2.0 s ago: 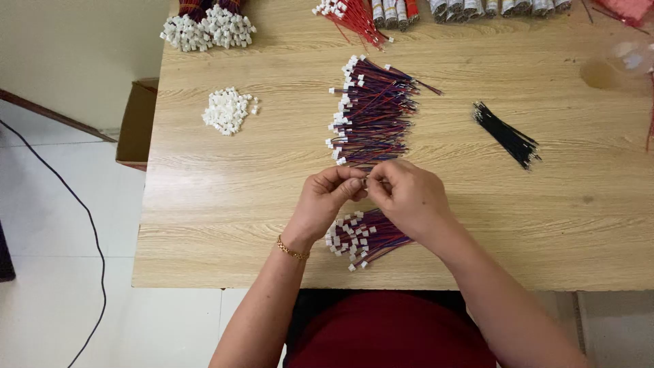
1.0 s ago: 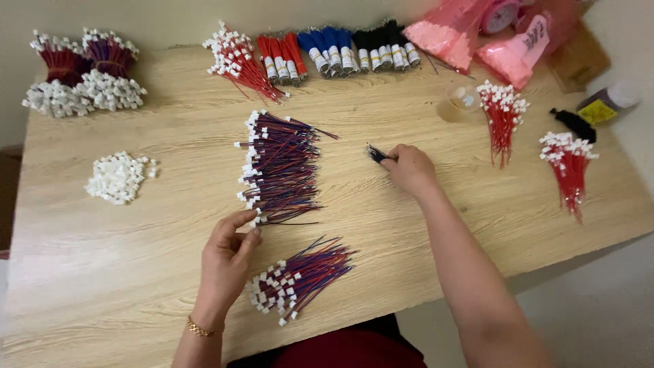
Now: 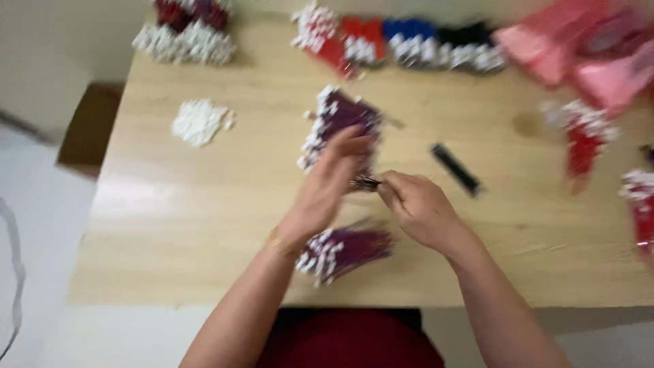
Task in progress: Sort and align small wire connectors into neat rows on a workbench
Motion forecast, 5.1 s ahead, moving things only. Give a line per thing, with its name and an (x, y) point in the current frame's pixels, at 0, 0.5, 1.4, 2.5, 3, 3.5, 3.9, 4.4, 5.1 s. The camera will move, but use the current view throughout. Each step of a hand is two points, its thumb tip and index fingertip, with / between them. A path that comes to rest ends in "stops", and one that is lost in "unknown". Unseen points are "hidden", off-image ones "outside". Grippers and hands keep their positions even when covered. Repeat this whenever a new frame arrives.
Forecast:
small bunch of black wires: (370, 184) (389, 199) (379, 198) (361, 200) (388, 167) (361, 200) (358, 198) (363, 201) (358, 198)
red-blue wire with white connector: hidden hidden (344, 217) (343, 202) (337, 168) hidden hidden hidden hidden
red-blue wire with white connector: hidden hidden hidden hidden hidden (342, 223) (338, 204) (340, 202) (335, 199)
left hand: (351, 161)/(359, 128) (324, 230)/(325, 220) (333, 222)/(335, 213) (332, 202)/(335, 195) (321, 172)/(322, 165) (326, 227)/(325, 221) (326, 209)/(332, 205) (333, 201)/(334, 196) (327, 201)/(328, 187)
right hand: (388, 187)/(376, 184) (379, 200)/(378, 193) (361, 203)/(364, 201) (348, 204)/(352, 198) (386, 167)/(376, 166) (350, 199)/(351, 200) (348, 201)/(345, 202) (348, 205)/(347, 199) (347, 200)/(349, 195)

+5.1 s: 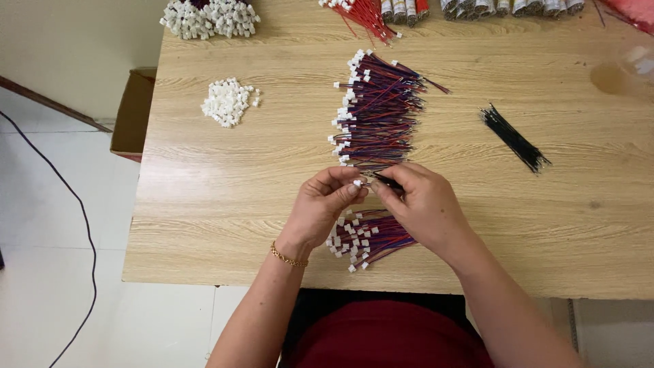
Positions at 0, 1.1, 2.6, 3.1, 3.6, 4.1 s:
small bunch of black wires: (389, 183) (404, 163) (394, 180) (392, 181) (390, 183) (436, 140)
red-blue wire with white connector: hidden (372, 209) (368, 181) (368, 183) (370, 185) (367, 155)
left hand: (356, 186)/(357, 171) (351, 214)/(352, 202) (356, 183)/(359, 171) (360, 184)/(359, 168) (361, 187)/(360, 172) (357, 159)/(356, 145)
right hand: (377, 185)/(379, 179) (403, 169)/(396, 175) (378, 181)/(379, 178) (379, 184)/(383, 182) (378, 183)/(382, 182) (432, 142)/(426, 144)

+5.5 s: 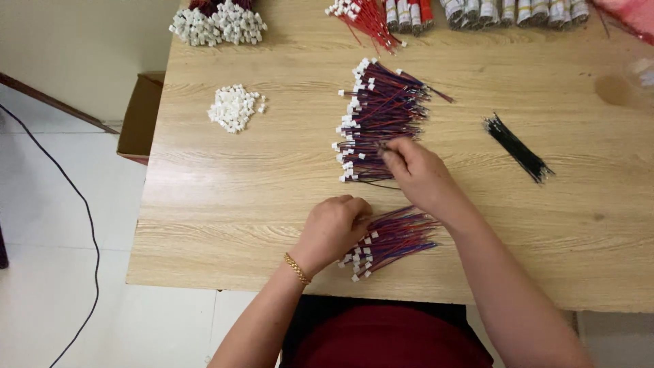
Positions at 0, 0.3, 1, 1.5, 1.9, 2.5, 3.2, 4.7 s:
small bunch of black wires: (386, 149) (390, 176) (409, 207) (405, 208) (396, 210) (405, 190) (399, 198) (380, 201)
red-blue wire with white connector: hidden (373, 187) (383, 207) (379, 205) (376, 209) (378, 190) hidden hidden
red-blue wire with white connector: hidden hidden hidden hidden hidden hidden (377, 221) (372, 205)
left hand: (364, 222)/(364, 214) (360, 197)/(366, 189) (374, 206)/(377, 195) (367, 201)/(370, 184) (365, 208)/(365, 191) (363, 189)/(363, 176) (365, 230)/(362, 224) (368, 204)/(368, 200)
right hand: (386, 159)/(385, 149) (389, 184)/(386, 183) (393, 210)/(393, 201) (387, 208)/(388, 201) (385, 213)/(391, 213) (394, 192)/(390, 199) (399, 200)/(396, 197) (382, 203)/(379, 206)

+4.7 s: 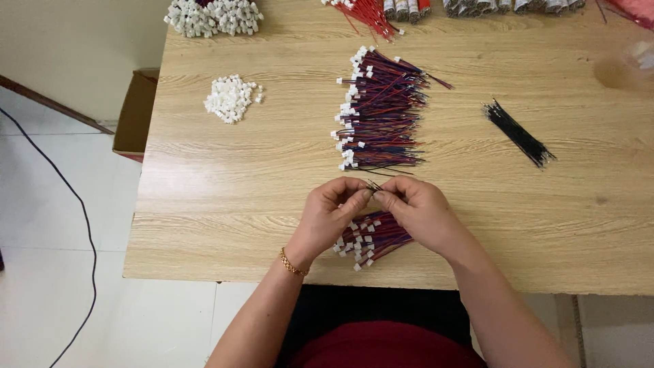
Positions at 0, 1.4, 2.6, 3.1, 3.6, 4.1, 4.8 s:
small bunch of black wires: (380, 189) (396, 184) (394, 186) (396, 185) (396, 186) (394, 159) (404, 184)
red-blue wire with white connector: (372, 193) (368, 186) (369, 188) (367, 186) (369, 188) (378, 167) hidden
left hand: (367, 192)/(368, 189) (357, 184)/(359, 174) (360, 188)/(367, 179) (356, 186)/(361, 178) (359, 188)/(363, 180) (365, 170)/(368, 161) (355, 233)/(356, 216)
right hand: (381, 191)/(379, 195) (379, 190)/(382, 184) (378, 187)/(380, 185) (376, 190)/(379, 186) (378, 190)/(381, 185) (391, 162)/(388, 158) (405, 190)/(401, 181)

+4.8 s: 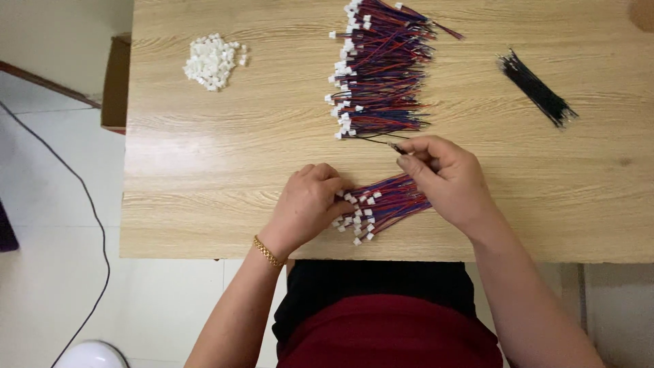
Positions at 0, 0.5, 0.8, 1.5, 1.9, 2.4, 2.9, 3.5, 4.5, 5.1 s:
small bunch of black wires: (403, 152) (382, 160) (379, 156) (404, 149) (394, 154) (397, 158) (390, 158) (438, 117) (398, 153) (392, 153)
red-blue wire with white connector: hidden (367, 174) (367, 156) (369, 152) (364, 152) (364, 156) (368, 157) hidden hidden hidden
left hand: (351, 207)/(352, 189) (349, 173)/(358, 161) (357, 157)/(360, 142) (352, 154)/(359, 141) (354, 159)/(355, 142) (356, 161)/(357, 145) (362, 162)/(365, 147) (361, 176)/(358, 157) (356, 159)/(360, 142) (354, 159)/(359, 145)
right hand: (403, 159)/(400, 150) (389, 166)/(386, 163) (385, 161)/(380, 158) (386, 152)/(388, 146) (379, 153)/(381, 147) (377, 157)/(378, 156) (373, 154)/(375, 157) (438, 124)/(430, 126) (379, 152)/(377, 149) (374, 157)/(377, 159)

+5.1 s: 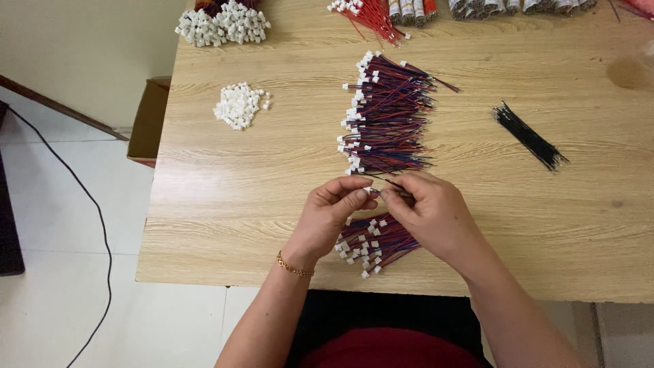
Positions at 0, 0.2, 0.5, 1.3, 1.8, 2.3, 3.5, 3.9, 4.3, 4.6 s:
red-blue wire with white connector: (373, 191) (374, 192) (374, 192) (374, 195) (378, 179) hidden hidden hidden hidden hidden
red-blue wire with white connector: hidden hidden hidden hidden hidden (397, 213) (371, 190) (376, 192) (378, 191) (377, 149)
left hand: (365, 193)/(370, 181) (368, 195)/(371, 183) (367, 195)/(372, 182) (370, 199)/(374, 188) (363, 182)/(367, 171) (390, 230)/(389, 218) (362, 192)/(364, 178) (366, 195)/(368, 184) (375, 194)/(376, 182) (364, 186)/(359, 150)
right hand: (383, 192)/(386, 194) (387, 194)/(389, 196) (386, 191)/(390, 195) (383, 194)/(389, 199) (397, 172)/(392, 175) (409, 203)/(409, 203) (384, 190)/(384, 189) (385, 190)/(388, 187) (383, 186)/(387, 182) (428, 160)/(416, 154)

